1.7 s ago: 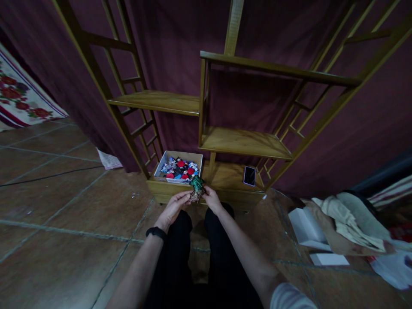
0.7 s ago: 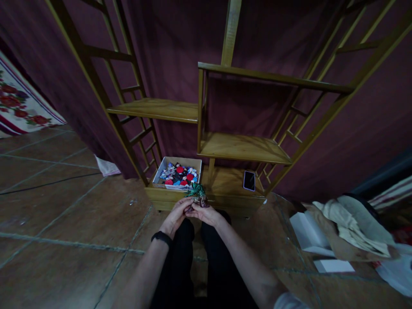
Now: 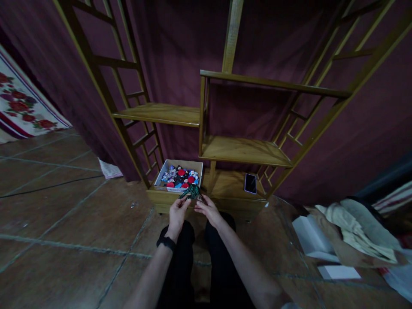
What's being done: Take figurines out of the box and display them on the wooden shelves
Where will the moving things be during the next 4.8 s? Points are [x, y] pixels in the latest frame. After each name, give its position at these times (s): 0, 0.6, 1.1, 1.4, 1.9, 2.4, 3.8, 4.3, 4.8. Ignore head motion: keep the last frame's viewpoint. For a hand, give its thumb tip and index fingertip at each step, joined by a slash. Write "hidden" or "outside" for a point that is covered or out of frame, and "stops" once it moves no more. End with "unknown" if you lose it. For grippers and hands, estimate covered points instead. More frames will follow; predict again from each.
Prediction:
green and brown figurine: [193, 193] [197, 194] [196, 195] [197, 193] [197, 192] [197, 192] [204, 198] [205, 202] [204, 204]
left hand: [191, 201]/[189, 197] [196, 207]/[195, 207] [198, 206]/[196, 207] [198, 205]/[196, 207] [197, 204]/[195, 205] [196, 203]/[195, 204] [198, 210]/[197, 206] [196, 213]/[197, 205] [195, 215]/[197, 208]
right hand: [199, 203]/[199, 196] [201, 201]/[202, 200] [200, 201]/[200, 201] [200, 199]/[200, 201] [200, 200]/[199, 200] [202, 200]/[200, 199] [204, 202]/[206, 197] [205, 202]/[205, 195] [207, 203]/[204, 196]

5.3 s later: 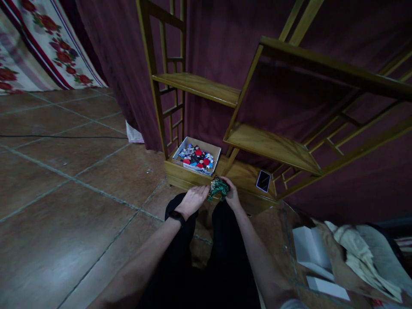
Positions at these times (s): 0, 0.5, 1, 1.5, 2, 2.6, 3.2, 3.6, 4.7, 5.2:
green and brown figurine: [219, 188] [220, 189] [219, 189] [218, 188] [211, 176] stops
left hand: [208, 195]/[211, 190] [208, 196]/[212, 190] [209, 196]/[212, 191] [208, 195]/[210, 191] [207, 187]/[206, 186] [208, 186]/[207, 187] [211, 186]/[209, 188] stops
right hand: [222, 187]/[221, 179] [222, 189]/[221, 180] [222, 188]/[220, 180] [221, 190]/[220, 180] [216, 186]/[215, 184] stops

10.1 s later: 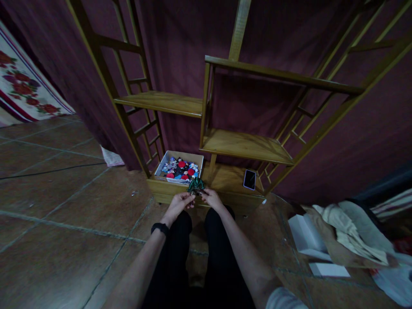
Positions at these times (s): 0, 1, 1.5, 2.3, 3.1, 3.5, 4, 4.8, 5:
green and brown figurine: [196, 186] [196, 187] [194, 186] [198, 188] [196, 186] [196, 187] [195, 188] [201, 188] [204, 191]

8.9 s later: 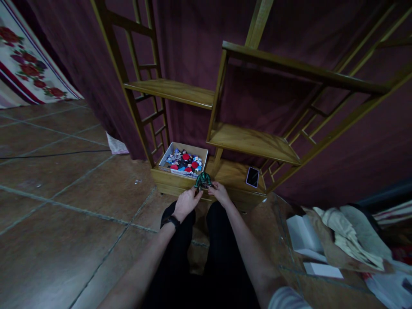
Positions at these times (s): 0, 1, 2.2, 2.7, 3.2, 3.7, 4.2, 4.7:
green and brown figurine: [203, 182] [207, 183] [212, 189] [209, 186] [205, 182] [205, 179] stops
left hand: [202, 193]/[198, 193] [204, 195]/[199, 194] [202, 201]/[203, 193] [205, 198]/[202, 195] [204, 193]/[199, 194] [204, 191]/[203, 192] [202, 186]/[199, 182] [198, 183]/[199, 181]

